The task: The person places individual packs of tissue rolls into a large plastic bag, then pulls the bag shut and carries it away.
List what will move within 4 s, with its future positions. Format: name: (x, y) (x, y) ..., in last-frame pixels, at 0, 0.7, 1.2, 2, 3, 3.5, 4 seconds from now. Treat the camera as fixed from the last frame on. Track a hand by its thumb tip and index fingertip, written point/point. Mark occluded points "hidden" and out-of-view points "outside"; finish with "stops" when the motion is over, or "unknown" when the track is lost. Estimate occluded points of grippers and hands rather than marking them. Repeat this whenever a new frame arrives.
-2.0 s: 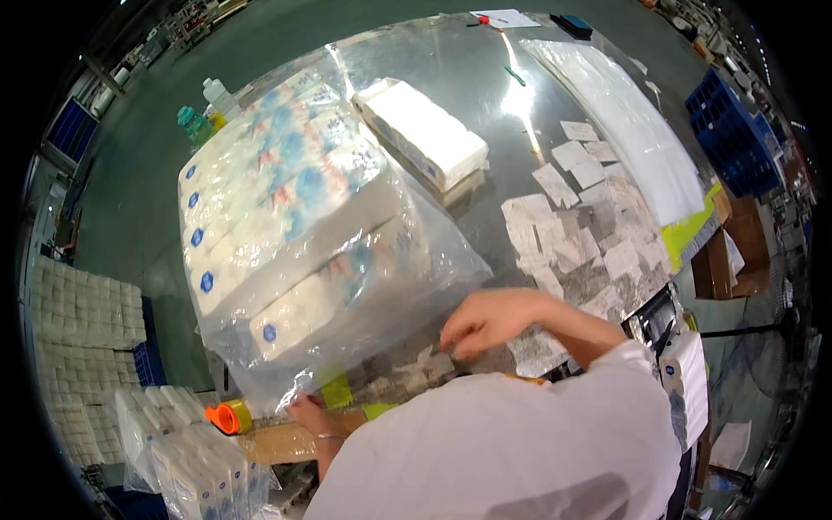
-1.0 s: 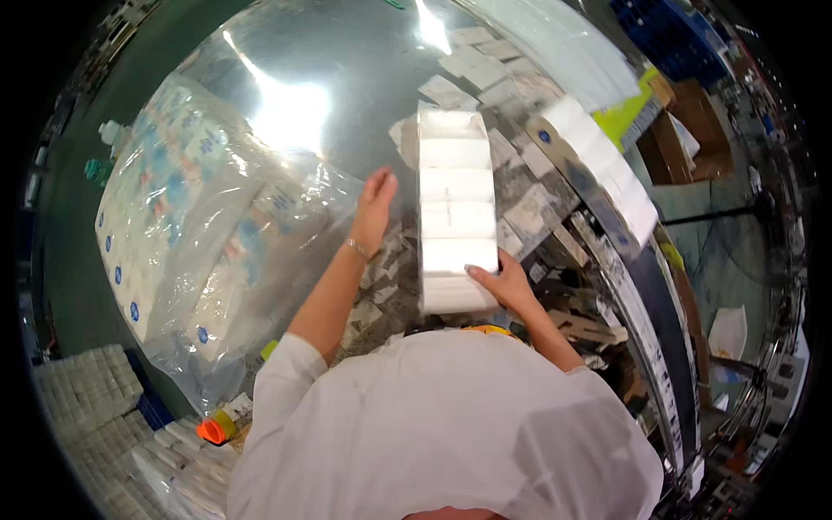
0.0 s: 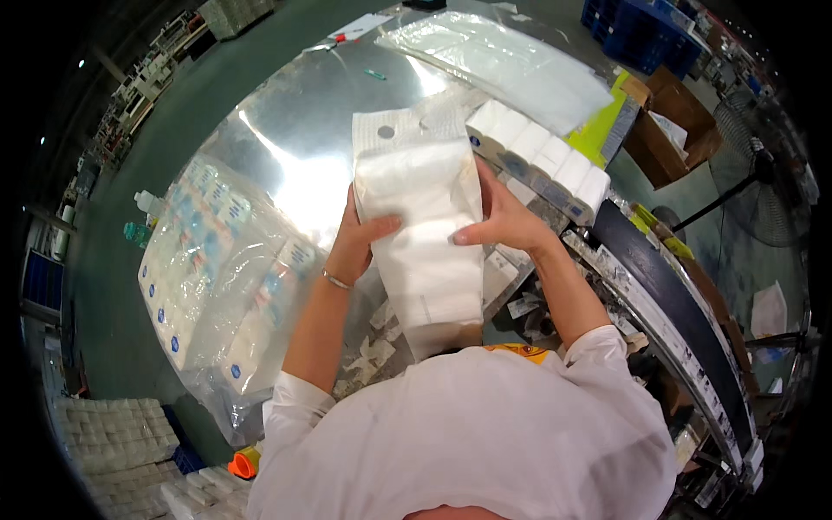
pack of tissue rolls: (424, 240) (426, 244) (435, 253) (422, 256) (425, 250) (430, 260) (420, 248)
left hand: (395, 223)/(376, 179) (394, 265)/(370, 192) (407, 261)/(372, 189) (377, 185)/(384, 179) (377, 171)/(377, 171) (391, 183)/(383, 175) (375, 182)/(385, 180)
right hand: (459, 243)/(455, 158) (450, 232)/(441, 163) (459, 240)/(447, 168) (449, 165)/(449, 171) (417, 145)/(425, 153) (422, 160)/(422, 163) (410, 157)/(411, 166)

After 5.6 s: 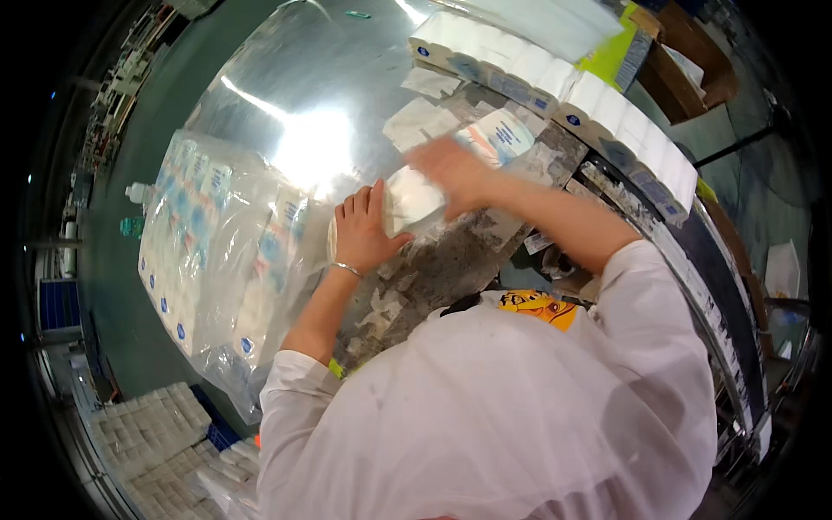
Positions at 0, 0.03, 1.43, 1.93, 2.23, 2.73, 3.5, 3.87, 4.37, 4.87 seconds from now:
large clear plastic bag filled with tissue packs: (224, 260) (224, 260) (224, 260) (210, 239) (212, 237) (218, 257) (243, 243) (232, 222) (239, 245) (240, 213)
pack of tissue rolls: (435, 179) (435, 180) (371, 153) (247, 427) (234, 314) (251, 295) (227, 287) (227, 287) (227, 287) hidden
left hand: (406, 236)/(379, 179) (405, 235)/(380, 180) (261, 346)/(241, 330) (183, 355)/(183, 356) (190, 374)/(189, 372) (209, 349)/(213, 347) (296, 342)/(301, 337) (298, 271)/(294, 270) (275, 417)/(274, 415) (283, 327)/(285, 330)
right hand: (447, 202)/(422, 154) (463, 194)/(437, 143) (453, 209)/(421, 158) (266, 408)/(229, 428) (256, 299)/(212, 306) (270, 279)/(231, 272) (330, 174)/(341, 142) (373, 164)/(377, 153) (388, 137)/(395, 115) (380, 171)/(386, 167)

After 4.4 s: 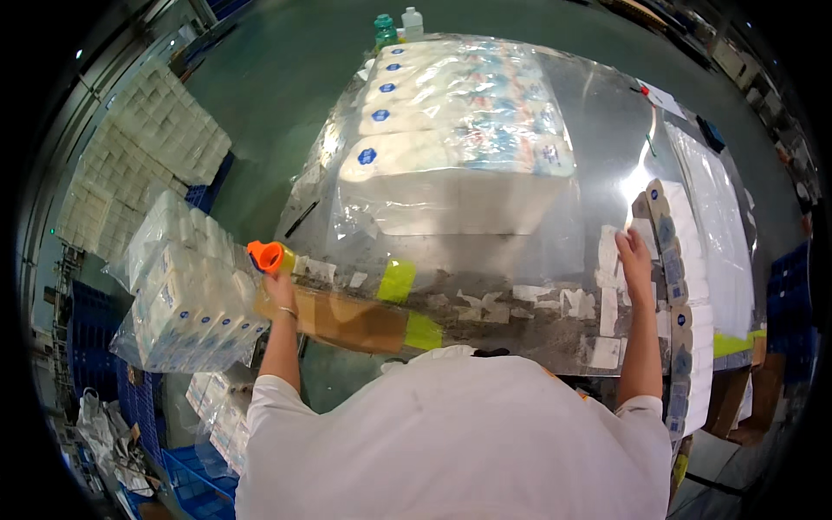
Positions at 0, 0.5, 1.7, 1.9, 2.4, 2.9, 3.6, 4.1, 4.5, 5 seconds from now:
large clear plastic bag filled with tissue packs: (455, 149) (471, 135) (389, 416) (362, 496) outside (287, 489) (278, 479) hidden hidden hidden
left hand: (297, 257)/(294, 254) (395, 224)/(390, 227) outside outside outside (278, 519)/(281, 518) (272, 491)/(273, 492) (377, 390)/(382, 388) (512, 355)/(513, 356) (623, 297)/(621, 295)
right hand: (614, 235)/(623, 228) (565, 238)/(569, 240) (627, 251)/(612, 232) (468, 419)/(453, 406) (296, 489)/(302, 493) (312, 465)/(313, 468) (306, 481)/(307, 479) unknown

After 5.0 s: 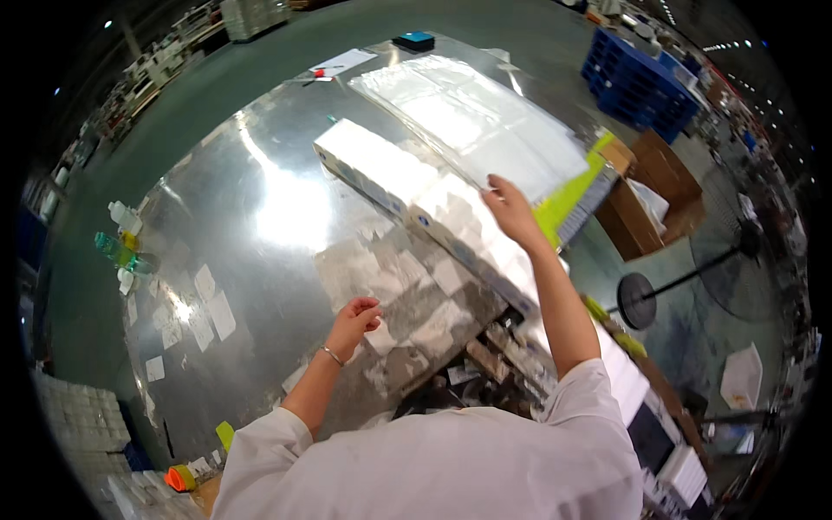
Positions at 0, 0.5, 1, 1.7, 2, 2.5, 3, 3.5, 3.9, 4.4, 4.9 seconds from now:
pack of tissue rolls: (370, 166) (340, 181) (333, 196) (285, 218) (285, 218) (285, 218) (285, 218) (282, 165) (291, 162) (285, 166) (279, 171)
pack of tissue rolls: (474, 240) (474, 240) (474, 240) (383, 195) (320, 159) stops
pack of tissue rolls: (614, 370) (614, 370) (614, 370) (614, 370) (614, 370) (424, 268) (398, 148) (353, 142) stops
large clear plastic bag: hidden hidden hidden hidden hidden hidden hidden (476, 129) (487, 144) (359, 161) (247, 337)
left hand: (375, 307)/(376, 302) (326, 227)/(326, 234) (321, 261)/(322, 261) (393, 243)/(412, 242) (361, 293)/(376, 297) (450, 298)/(466, 310) (362, 257)/(336, 231) (294, 199)/(271, 196) (292, 208)/(273, 210) (268, 231)/(305, 223) (229, 396)/(234, 385)
right hand: (481, 194)/(487, 179) (359, 206)/(377, 198) (388, 203)/(387, 202) (409, 188)/(419, 185) (434, 209)/(433, 206) (481, 278)/(480, 278) (423, 174)/(434, 164) (475, 150)/(496, 135) (504, 156)/(508, 159) (301, 227)/(296, 224) (292, 360)/(300, 363)

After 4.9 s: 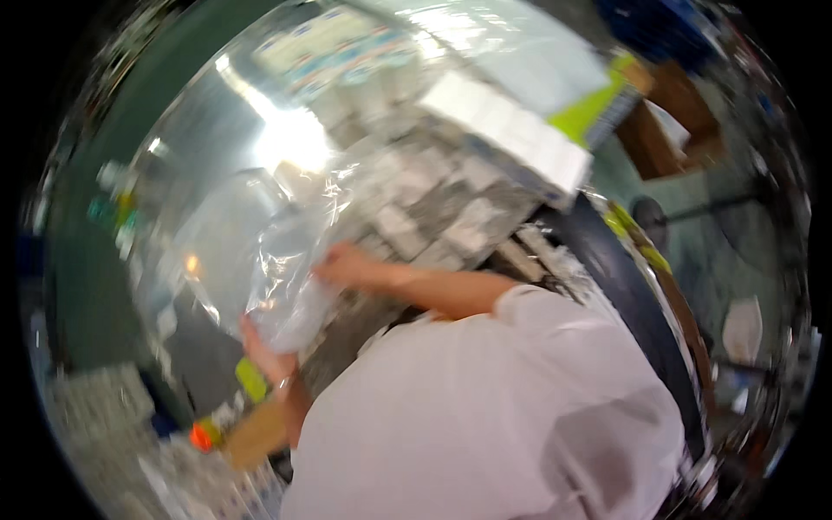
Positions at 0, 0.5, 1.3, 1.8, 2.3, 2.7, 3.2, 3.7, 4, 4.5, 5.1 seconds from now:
pack of tissue rolls: (507, 133) (507, 133) (507, 133) (507, 133) (507, 133) (507, 133) (507, 133) (503, 139) (463, 173) (440, 180) (416, 163)
large clear plastic bag: (266, 247) (258, 225) (262, 198) (299, 204) (313, 217) (238, 199) (258, 190) (281, 234) stops
left hand: (249, 317)/(253, 305) (220, 275)/(226, 266) (312, 255)/(287, 245) (180, 304)/(188, 291) (216, 263)/(203, 254) (88, 254)/(93, 253) (194, 346)/(192, 337) (328, 258)/(317, 220) (445, 215)/(445, 206) (427, 203)/(429, 202) (409, 293)/(387, 211)
right hand: (318, 267)/(326, 269) (326, 236)/(330, 239) (307, 223)/(315, 231) (454, 171)/(461, 164) (299, 112)/(281, 109) outside (402, 149)/(374, 130) (520, 139)/(539, 124) (502, 135)/(498, 141) (435, 148)/(429, 163) (476, 135)/(449, 139)

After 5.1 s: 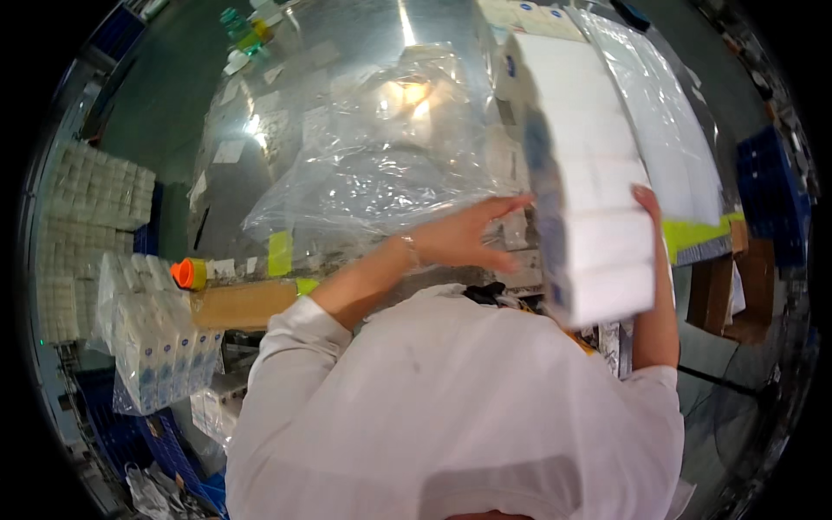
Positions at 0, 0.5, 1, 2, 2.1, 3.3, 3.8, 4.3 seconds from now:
pack of tissue rolls: (578, 175) (493, 220) (473, 170) (378, 75) (380, 75) (361, 56) stops
pack of tissue rolls: (625, 193) (625, 193) (625, 193) (625, 193) (625, 193) (619, 203) (558, 198) (520, 237)
large clear plastic bag: (377, 156) (365, 188) (411, 127) (399, 125) (400, 124) (402, 119) (402, 119) (367, 122)
left hand: (513, 274)/(527, 196) (339, 123)/(338, 143) (392, 194)/(405, 156) (326, 181)/(319, 171) (323, 168)/(310, 160) (409, 167)/(407, 150) (546, 180)/(553, 203) (338, 201)/(328, 176)
right hand: (634, 188)/(605, 176) (553, 232)/(534, 231) (498, 145)/(478, 150) (363, 103)/(351, 70) (363, 103)/(352, 69) (664, 241)/(665, 250) (589, 211)/(574, 211) (571, 262)/(549, 256)

